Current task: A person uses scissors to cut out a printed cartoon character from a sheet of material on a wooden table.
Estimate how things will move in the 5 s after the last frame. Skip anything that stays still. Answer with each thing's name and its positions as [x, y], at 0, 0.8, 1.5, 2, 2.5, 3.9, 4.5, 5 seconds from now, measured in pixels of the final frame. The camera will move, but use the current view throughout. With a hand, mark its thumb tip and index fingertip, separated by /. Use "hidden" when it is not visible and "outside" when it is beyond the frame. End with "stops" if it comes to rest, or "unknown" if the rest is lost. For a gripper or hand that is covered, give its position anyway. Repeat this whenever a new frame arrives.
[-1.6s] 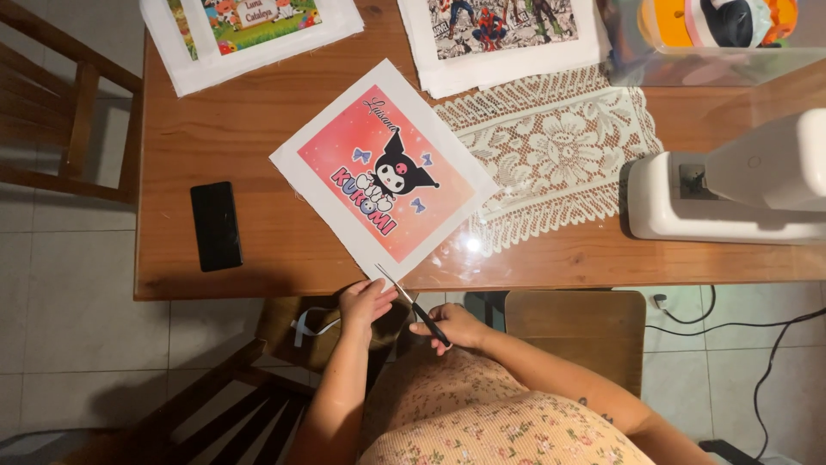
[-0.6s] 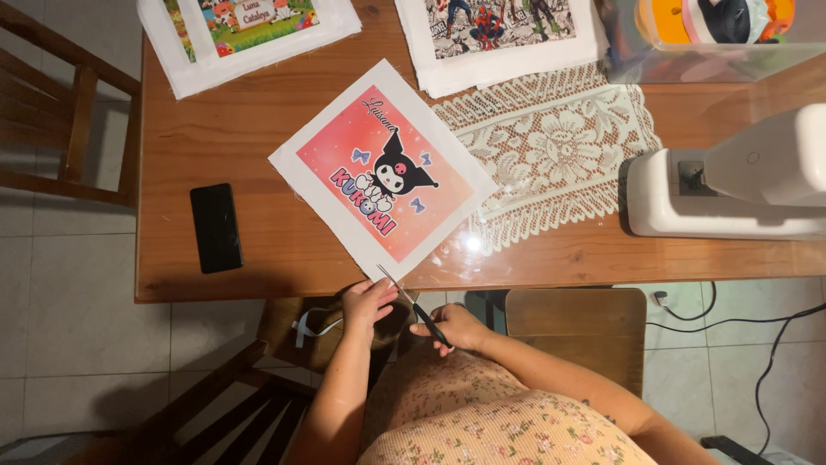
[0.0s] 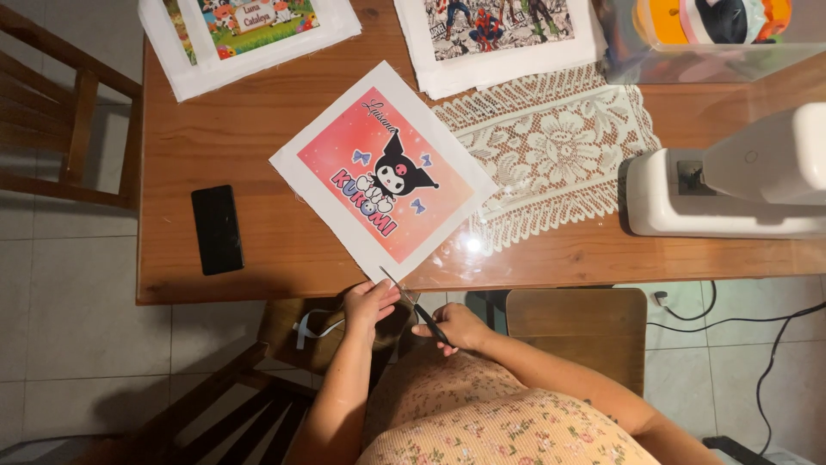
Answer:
black-handled scissors: [416, 307] [411, 301] [409, 298] [406, 297] [401, 294] [389, 289] [382, 284] [374, 283]
pink Kuromi printed fabric sheet: [383, 176] [385, 178] [385, 180] [389, 186] [389, 191] [393, 200] [392, 203] [391, 207]
left hand: [391, 279]/[382, 281] [395, 285]/[387, 286] [400, 291]/[395, 290] [404, 299]/[404, 294] [405, 302]/[406, 297] [410, 316]/[410, 311] [415, 313]/[416, 313] [421, 315]/[424, 317]
right hand: [413, 333]/[434, 341] [404, 327]/[427, 335] [403, 324]/[428, 331] [403, 322]/[426, 327] [410, 320]/[416, 325] [401, 311]/[411, 317] [393, 307]/[401, 311] [386, 306]/[396, 311]

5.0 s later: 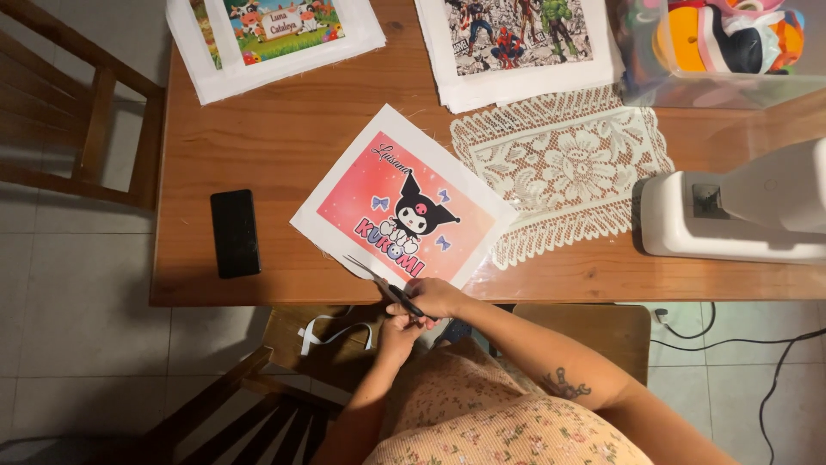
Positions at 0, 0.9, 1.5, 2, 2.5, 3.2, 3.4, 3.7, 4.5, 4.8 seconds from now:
black-handled scissors: [388, 288] [381, 283] [371, 282] [362, 280] [356, 278] [351, 274] [348, 273] [343, 271] [332, 268] [332, 266]
right hand: [400, 311]/[409, 317] [386, 304]/[404, 311] [387, 303]/[399, 310] [377, 301]/[391, 309] [371, 302]/[381, 308] [369, 297]/[375, 304] [365, 295]/[376, 301] [365, 294]/[371, 301] [349, 286]/[357, 294] [350, 285]/[358, 294]

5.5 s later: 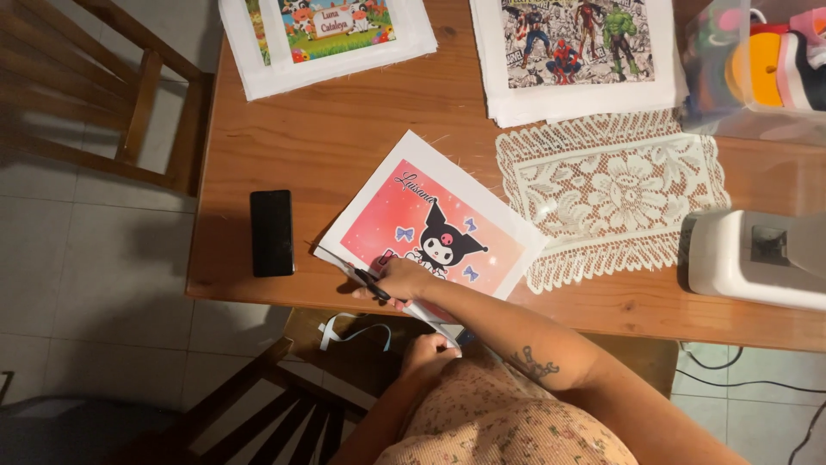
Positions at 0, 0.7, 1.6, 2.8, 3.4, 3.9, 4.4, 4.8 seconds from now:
black-handled scissors: [357, 274] [349, 270] [407, 221] [514, 329] [495, 332] [490, 333] stops
pink Kuromi printed fabric sheet: [432, 236] [433, 238] [434, 226] [434, 189] stops
white fabric strip: [427, 322] [420, 319] [386, 340] [381, 333] stops
left hand: [459, 353]/[450, 361] [459, 360]/[453, 367] [346, 350]/[339, 367] [429, 308]/[429, 301] [438, 287]/[437, 290] [444, 293]/[436, 293] stops
right hand: [352, 297]/[383, 302] [349, 296]/[378, 298] [429, 221]/[431, 212] [515, 344]/[515, 361] [494, 351]/[500, 364] [487, 357]/[499, 364] stops

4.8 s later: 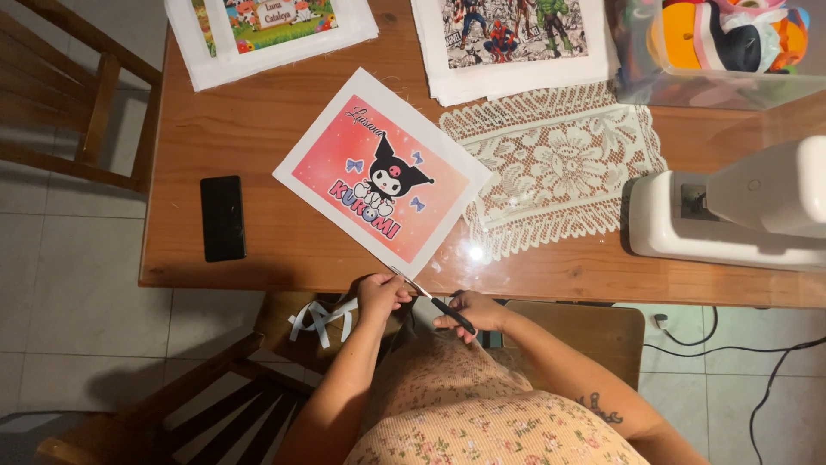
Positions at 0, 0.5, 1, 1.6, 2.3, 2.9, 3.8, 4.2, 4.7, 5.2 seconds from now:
black-handled scissors: [435, 301] [436, 302] [436, 304] [430, 302] [424, 299] [419, 297] [411, 295] [407, 294] [402, 292] [394, 291]
pink Kuromi printed fabric sheet: [382, 173] [382, 173] [382, 174] [383, 176] [384, 178] [386, 182] [386, 187] [385, 191] [385, 194] [384, 199]
left hand: [401, 277]/[397, 278] [402, 277]/[397, 278] [405, 281]/[399, 281] [405, 284]/[402, 286] [406, 287]/[402, 286] [407, 294]/[408, 291] [412, 302]/[413, 298] [414, 301]/[416, 301] [414, 302]/[417, 302] [412, 312]/[416, 308]
right hand: [432, 327]/[451, 330] [435, 329]/[455, 332] [432, 331]/[453, 333] [426, 328]/[447, 330] [419, 326]/[442, 328] [417, 325]/[439, 326] [413, 321]/[429, 321] [418, 321]/[427, 322] [414, 319]/[427, 319] [406, 321]/[423, 318]

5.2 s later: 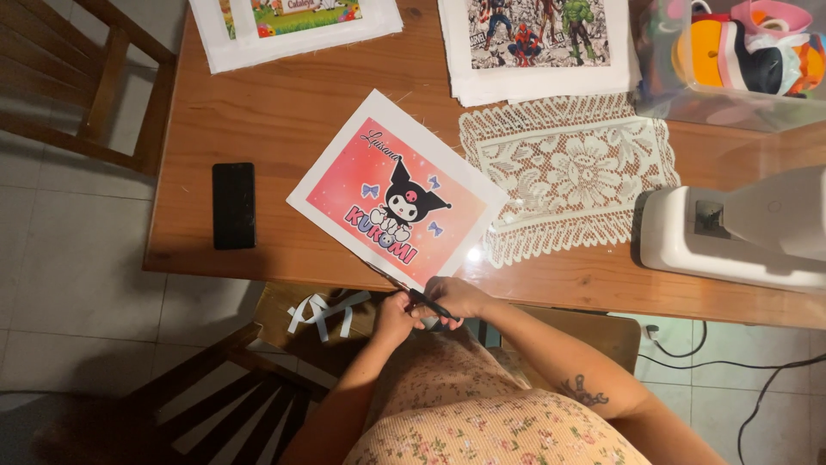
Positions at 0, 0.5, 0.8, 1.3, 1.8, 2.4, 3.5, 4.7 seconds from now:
black-handled scissors: [405, 288] [422, 302] [454, 313] [450, 288] [444, 299] [438, 304] [413, 300] [405, 295]
left hand: [418, 310]/[422, 306] [416, 309]/[419, 306] [402, 311]/[402, 304] [378, 288]/[378, 278] [366, 278]/[367, 270] [387, 283]/[380, 286] [387, 287]/[382, 288] [392, 292]/[387, 293]
right hand: [416, 319]/[433, 316] [426, 329]/[444, 324] [464, 345]/[483, 339] [444, 317]/[466, 319] [442, 329]/[461, 332] [436, 333]/[456, 337] [412, 327]/[433, 330] [408, 324]/[429, 326]

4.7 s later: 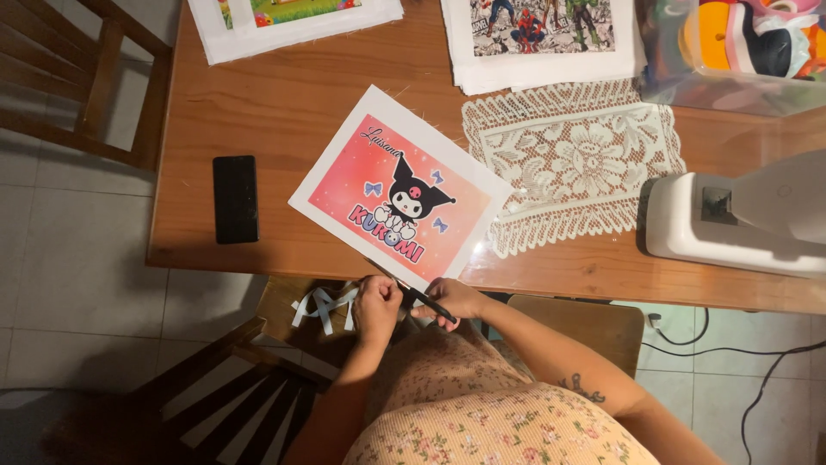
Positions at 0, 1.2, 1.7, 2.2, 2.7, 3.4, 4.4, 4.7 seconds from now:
black-handled scissors: [408, 289] [458, 209] [514, 226] [522, 247] [534, 263] [522, 291] [466, 321] [456, 315]
pink Kuromi printed fabric sheet: [400, 192] [393, 199] [392, 200] [389, 201] [389, 204] [394, 170] [404, 174] [401, 175]
left hand: [395, 286]/[389, 287] [367, 266]/[366, 240] [372, 259]/[375, 231] [385, 263]/[374, 236] [432, 233]/[424, 200] [465, 204]/[453, 168] [381, 268]/[377, 278] [386, 261]/[369, 254]
right hand: [411, 318]/[433, 319] [473, 236]/[478, 205] [479, 239]/[501, 237] [493, 260]/[510, 253] [507, 273]/[523, 265] [506, 305]/[512, 293] [465, 342]/[477, 354] [454, 336]/[463, 347]

